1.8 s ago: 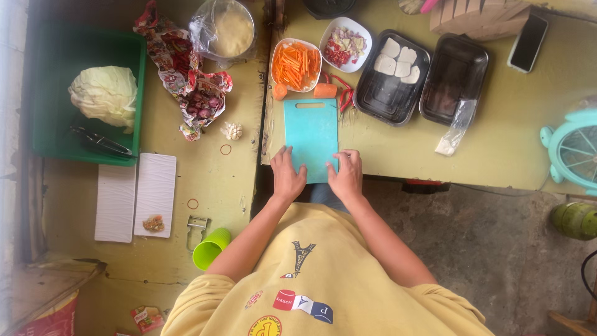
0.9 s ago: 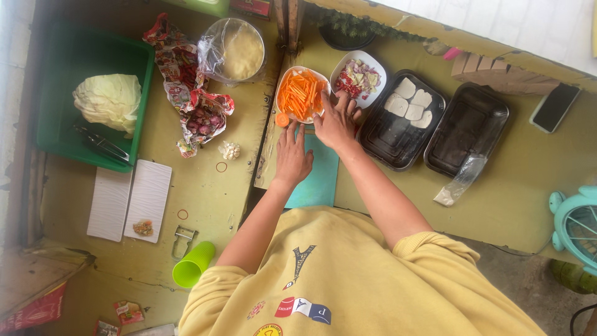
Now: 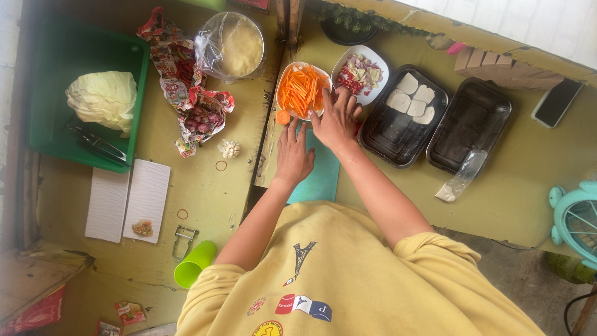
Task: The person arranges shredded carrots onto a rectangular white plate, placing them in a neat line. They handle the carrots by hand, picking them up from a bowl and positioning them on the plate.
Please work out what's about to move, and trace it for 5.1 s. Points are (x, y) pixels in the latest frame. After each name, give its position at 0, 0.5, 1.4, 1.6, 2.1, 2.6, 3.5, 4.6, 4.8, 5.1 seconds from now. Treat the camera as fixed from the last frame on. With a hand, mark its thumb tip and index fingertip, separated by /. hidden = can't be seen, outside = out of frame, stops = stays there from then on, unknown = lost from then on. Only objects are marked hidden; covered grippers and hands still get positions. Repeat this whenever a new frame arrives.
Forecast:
small clear plastic bag of powder: (461, 177) (461, 177) (461, 177) (461, 177) (461, 177) (461, 177) (449, 175) (539, 219) (533, 221) (511, 222)
left hand: (310, 152)/(302, 123) (311, 152)/(302, 123) (302, 181)/(299, 168) (292, 207)/(290, 193) (279, 241)/(278, 210) (250, 231)/(256, 210) (380, 218)/(377, 206) (501, 240)/(501, 227) (494, 236)/(496, 227) (486, 228)/(484, 223)
right hand: (312, 115)/(325, 89) (310, 118)/(323, 93) (314, 183)/(321, 180) (306, 208)/(314, 196) (302, 217)/(313, 198) (333, 201)/(352, 181) (445, 187)/(450, 187) (531, 227)/(528, 227) (525, 227)/(523, 227) (505, 225)/(507, 224)

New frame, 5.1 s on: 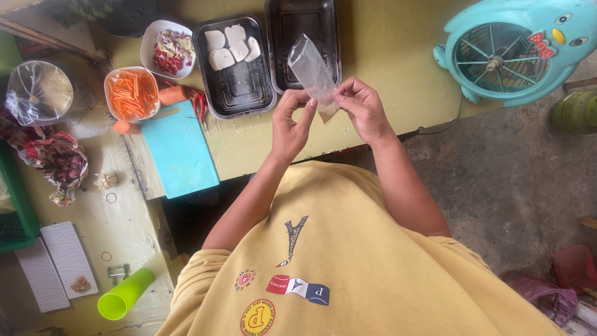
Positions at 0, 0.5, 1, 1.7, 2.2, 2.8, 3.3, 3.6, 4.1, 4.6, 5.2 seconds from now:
small clear plastic bag of powder: (314, 77) (296, 82) (304, 92) (328, 127) (324, 115) (325, 40) (263, 44) (208, 75) (157, 114) (129, 136) (137, 130)
left hand: (315, 101)/(315, 98) (305, 97)/(309, 93) (303, 105)/(305, 104) (332, 124)/(340, 116) (328, 125)/(327, 121) (325, 65)/(324, 64) (279, 67)/(280, 67) (240, 90)/(241, 84) (205, 111)/(211, 112) (191, 117)/(194, 120) (191, 118)/(198, 122)
right hand: (339, 96)/(339, 94) (323, 102)/(322, 101) (318, 105)/(301, 95) (325, 138)/(322, 144) (332, 123)/(330, 116) (332, 65)/(335, 58) (280, 68)/(284, 64) (241, 91)/(246, 88) (207, 114)/(209, 110) (180, 119)/(179, 114) (188, 118)/(195, 116)

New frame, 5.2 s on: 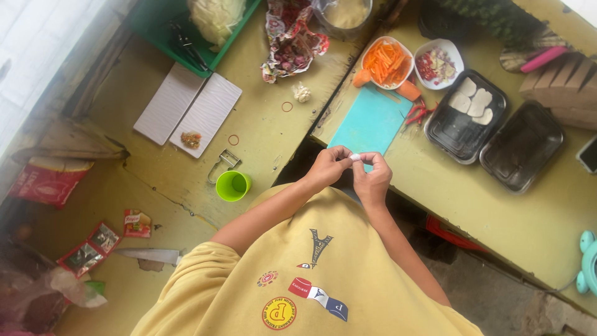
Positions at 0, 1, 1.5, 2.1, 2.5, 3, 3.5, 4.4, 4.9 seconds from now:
small clear plastic bag of powder: (354, 158) (338, 162) (333, 169) (360, 175) (379, 159) (424, 144) (460, 143) (514, 106) (514, 106)
white bowl of shredded carrots: (387, 63) (387, 63) (387, 63) (387, 63) (387, 63) (387, 63) (387, 63) (387, 63) outside
left hand: (356, 157)/(353, 161) (346, 157)/(345, 165) (347, 157)/(351, 152) (370, 172)/(361, 179) (399, 151)/(394, 152) (446, 128)/(437, 127) (444, 121)/(440, 108) (339, 92)/(336, 93) (334, 79)/(333, 81)
right hand: (356, 156)/(360, 158) (348, 163)/(356, 162) (345, 167)/(347, 168) (377, 168)/(376, 170) (412, 140)/(412, 141) (462, 120)/(459, 119) (507, 121)/(501, 119) (401, 21)/(396, 30) (406, 19)/(400, 20)

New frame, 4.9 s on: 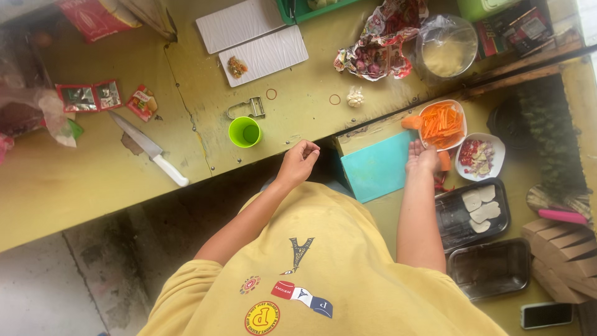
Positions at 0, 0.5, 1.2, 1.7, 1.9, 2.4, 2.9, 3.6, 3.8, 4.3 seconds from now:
white bowl of shredded carrots: (441, 125) (437, 121) (402, 98) (302, 78) (276, 82) (219, 107) (191, 124) (162, 120) stops
lime green plastic cup: (244, 132) (244, 132) (244, 132) (186, 130) (175, 135) (65, 161) (57, 167) (77, 165) stops
rectangular white plate with a dab of relish: (264, 56) (264, 56) (264, 56) (264, 56) (264, 56) (264, 56) (264, 56) (264, 56) (264, 56) (234, 49)
left hand: (317, 152)/(317, 150) (314, 156)/(313, 155) (292, 154)/(292, 150) (204, 142)/(169, 109) (185, 147)/(163, 122) (68, 160)/(26, 157) (48, 164)/(5, 168) (154, 109)/(134, 90) (198, 88)/(177, 62) (209, 82)/(185, 55)
right hand: (431, 143)/(426, 138) (432, 142)/(427, 140) (398, 128)/(394, 133) (281, 104)/(280, 109) (250, 107)/(251, 111) (203, 127)/(204, 127) (184, 139)/(185, 140) (237, 96)/(241, 92) (272, 69)/(280, 57) (280, 58)/(281, 45)

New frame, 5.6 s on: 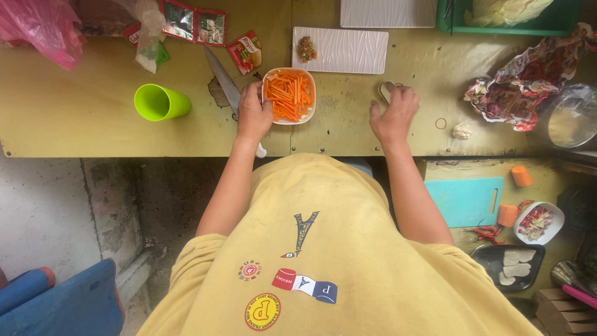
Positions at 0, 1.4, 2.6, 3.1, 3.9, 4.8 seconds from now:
metal vegetable peeler: (387, 92) (398, 102) stops
thin carrot strip: hidden hidden hidden (311, 106) (321, 34) (313, 29)
left hand: (265, 98)/(261, 82) (281, 104)/(281, 99) (285, 113)/(285, 107) (281, 107)/(284, 100) stops
right hand: (375, 103)/(386, 86) (305, 108)/(307, 98) (303, 121)/(303, 117) (315, 109)/(317, 104) (332, 39)/(331, 37) (321, 37)/(321, 31)

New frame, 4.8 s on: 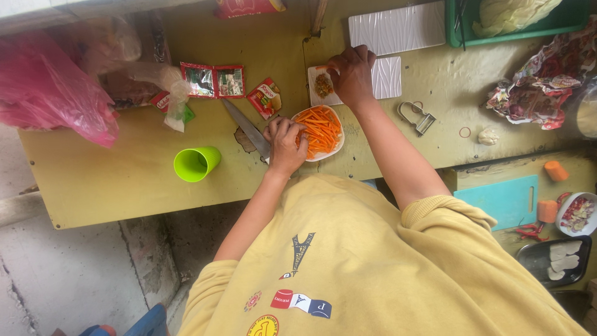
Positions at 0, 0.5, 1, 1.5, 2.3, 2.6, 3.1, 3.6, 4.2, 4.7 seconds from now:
thin carrot strip: hidden hidden hidden (332, 139) (348, 68) (347, 70) stops
right hand: (330, 70)/(329, 66) (318, 135)/(316, 125) (315, 148)/(313, 141) (332, 142)/(330, 140) (350, 72)/(346, 68) (350, 74)/(350, 67) (339, 106)/(340, 89) (329, 103)/(340, 75) (331, 115)/(330, 102) (326, 130)/(324, 128)

